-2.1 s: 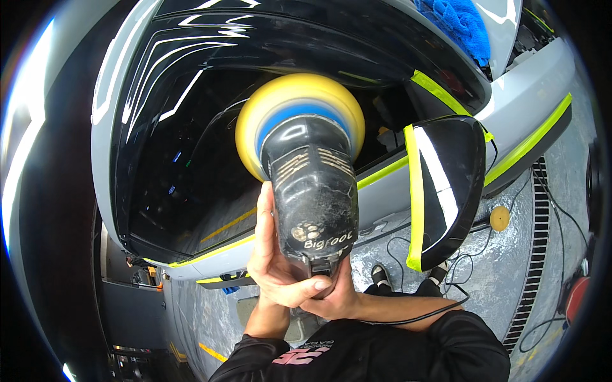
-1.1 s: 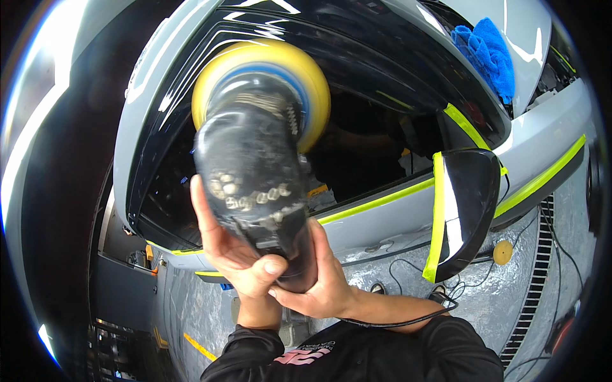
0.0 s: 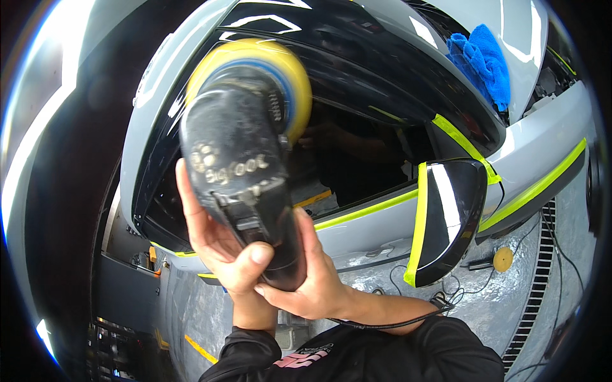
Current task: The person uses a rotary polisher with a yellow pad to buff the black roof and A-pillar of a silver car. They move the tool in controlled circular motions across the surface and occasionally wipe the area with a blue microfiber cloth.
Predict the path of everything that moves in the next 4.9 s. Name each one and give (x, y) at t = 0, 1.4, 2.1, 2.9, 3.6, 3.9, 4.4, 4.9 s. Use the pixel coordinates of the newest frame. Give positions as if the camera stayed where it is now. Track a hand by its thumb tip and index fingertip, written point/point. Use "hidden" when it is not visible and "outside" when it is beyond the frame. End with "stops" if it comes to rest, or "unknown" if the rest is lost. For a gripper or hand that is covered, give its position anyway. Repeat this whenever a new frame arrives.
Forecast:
black polisher with yellow pad: (243, 153) (235, 144) (235, 156) (225, 148) (248, 48) outside (436, 41) (463, 66)
left hand: (268, 247)/(186, 162) (267, 237)/(174, 159) (266, 251)/(185, 177) (215, 232)/(176, 157) (313, 113)/(206, 59) (504, 186)/(313, 58) (483, 257)/(372, 88) (497, 255)/(411, 102)
right hand: (261, 288)/(298, 208) (256, 281)/(291, 196) (265, 287)/(296, 205) (253, 295)/(294, 199) (409, 236)/(396, 20) (488, 171)/(492, 34) (515, 185)/(520, 92) (530, 191)/(530, 127)

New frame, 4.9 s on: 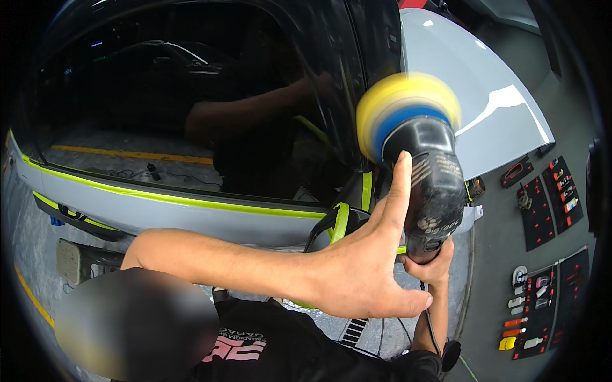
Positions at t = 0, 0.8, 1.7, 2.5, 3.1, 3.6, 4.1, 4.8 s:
black polisher with yellow pad: (426, 162) (453, 132) (467, 126) (484, 44) (492, 30) outside (497, 116) (501, 112)
left hand: (421, 298)/(391, 164) (447, 263)/(414, 103) (452, 218)/(441, 65) (492, 147)/outside (513, 110)/outside unknown
right hand: (404, 257)/(428, 219) (413, 237)/(451, 193) (416, 245)/(462, 188) (434, 208)/(462, 143) (454, 192)/(474, 122) (479, 134)/(473, 58) (477, 261)/(462, 206) (505, 239)/(475, 185)

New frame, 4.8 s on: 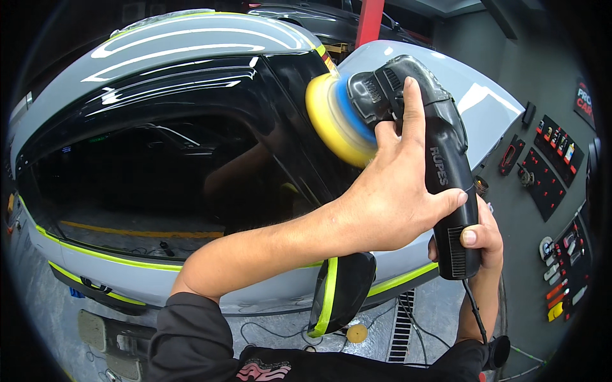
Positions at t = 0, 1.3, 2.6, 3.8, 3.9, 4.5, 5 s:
black polisher with yellow pad: (430, 129) (421, 142) (422, 163) (427, 160) (426, 146) (421, 142) (412, 135)
left hand: (449, 200)/(396, 95) (459, 87)/(426, 73) (457, 168)/(452, 136) (447, 182)/(446, 143) (447, 165)/(443, 124) (448, 162)/(450, 122) (448, 67)/(422, 25)
right hand: (466, 231)/(437, 197) (450, 214)/(411, 177) (451, 249)/(421, 217) (458, 227)/(426, 204) (459, 210)/(424, 191) (460, 217)/(426, 192) (414, 206)/(403, 134)

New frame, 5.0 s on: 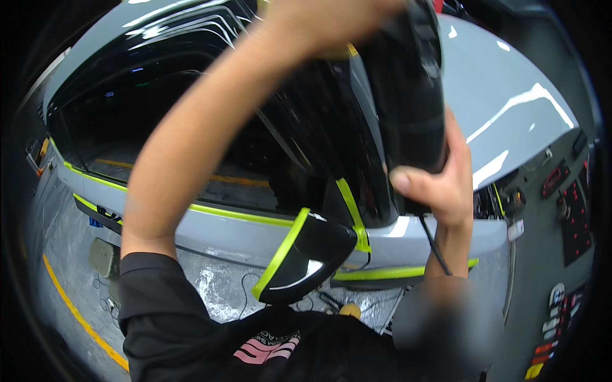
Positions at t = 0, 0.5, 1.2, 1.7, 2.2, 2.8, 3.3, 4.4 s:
black polisher with yellow pad: (402, 76) (406, 135) (397, 63) (411, 168) (414, 144) (416, 212) (425, 214) (421, 230)
left hand: outside (425, 169)/(441, 118) outside (439, 192)/(456, 157) (439, 136)/(447, 91) (450, 212)/(449, 186) (446, 213)/(444, 186) (452, 249)/(439, 224)
right hand: (396, 178)/(411, 87) (411, 246)/(440, 177) (406, 172)/(417, 89) (403, 267)/(419, 217) (393, 265)/(413, 178) (402, 289)/(395, 243) (441, 243)/(400, 222) (416, 283)/(378, 245)

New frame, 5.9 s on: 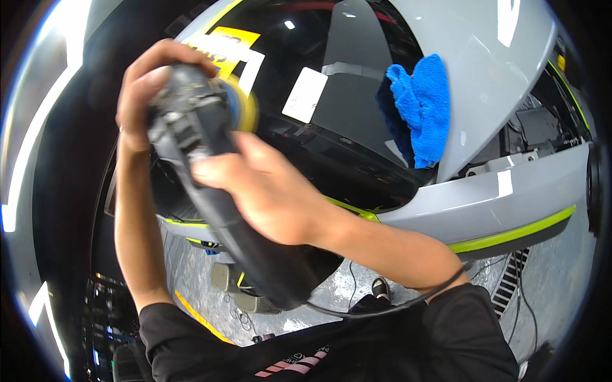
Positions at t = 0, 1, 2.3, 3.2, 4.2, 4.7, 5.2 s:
black polisher with yellow pad: (210, 158) (218, 173) (276, 190) (398, 247) (517, 251) (502, 239) (499, 235)
blue microfiber cloth: (423, 105) (423, 105) (423, 105) (423, 105) (104, 136) (279, 147) (204, 112)
left hand: (154, 78)/(198, 60) (153, 78)/(204, 68) (240, 131)/(271, 102) (392, 53)/(381, 62) (72, 137)/(81, 125) (303, 196)/(326, 157) (225, 121)/(211, 81)
right hand: (203, 166)/(199, 173) (219, 202)/(206, 178) (288, 272)/(261, 194) (414, 348)/(421, 271) (484, 342)/(492, 290) (476, 337)/(482, 279) (472, 334)/(480, 272)

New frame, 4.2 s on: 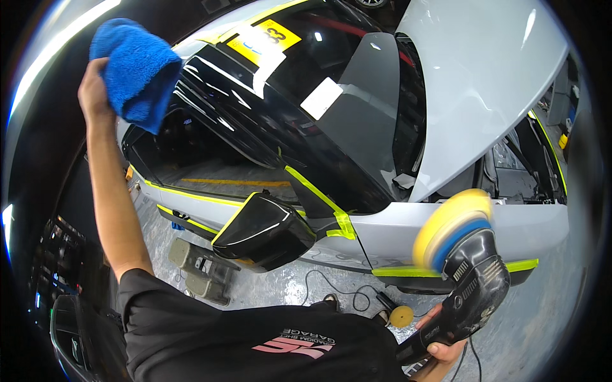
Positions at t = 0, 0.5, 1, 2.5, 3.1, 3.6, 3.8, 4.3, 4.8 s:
black polisher with yellow pad: (469, 267) (456, 252) (453, 247) (423, 242) (424, 236) (430, 250) (435, 255) (434, 251) (437, 248)
blue microfiber cloth: (137, 72) (286, 134) (235, 85) (277, 149) (128, 107) (186, 94) (208, 95) (296, 135) (223, 95)
left hand: (109, 59)/(120, 53) (291, 181)/(321, 151) (248, 99)/(250, 63) (269, 176)/(292, 147) (119, 65)/(126, 53) (184, 59)/(178, 35) (229, 89)/(209, 47) (306, 177)/(340, 154) (232, 94)/(248, 54)
right hand: (432, 344)/(442, 302) (425, 335)/(434, 287) (421, 330)/(433, 281) (389, 328)/(404, 283) (385, 329)/(405, 278) (388, 339)/(405, 287) (393, 336)/(409, 289) (397, 334)/(416, 285) (395, 329)/(412, 286)

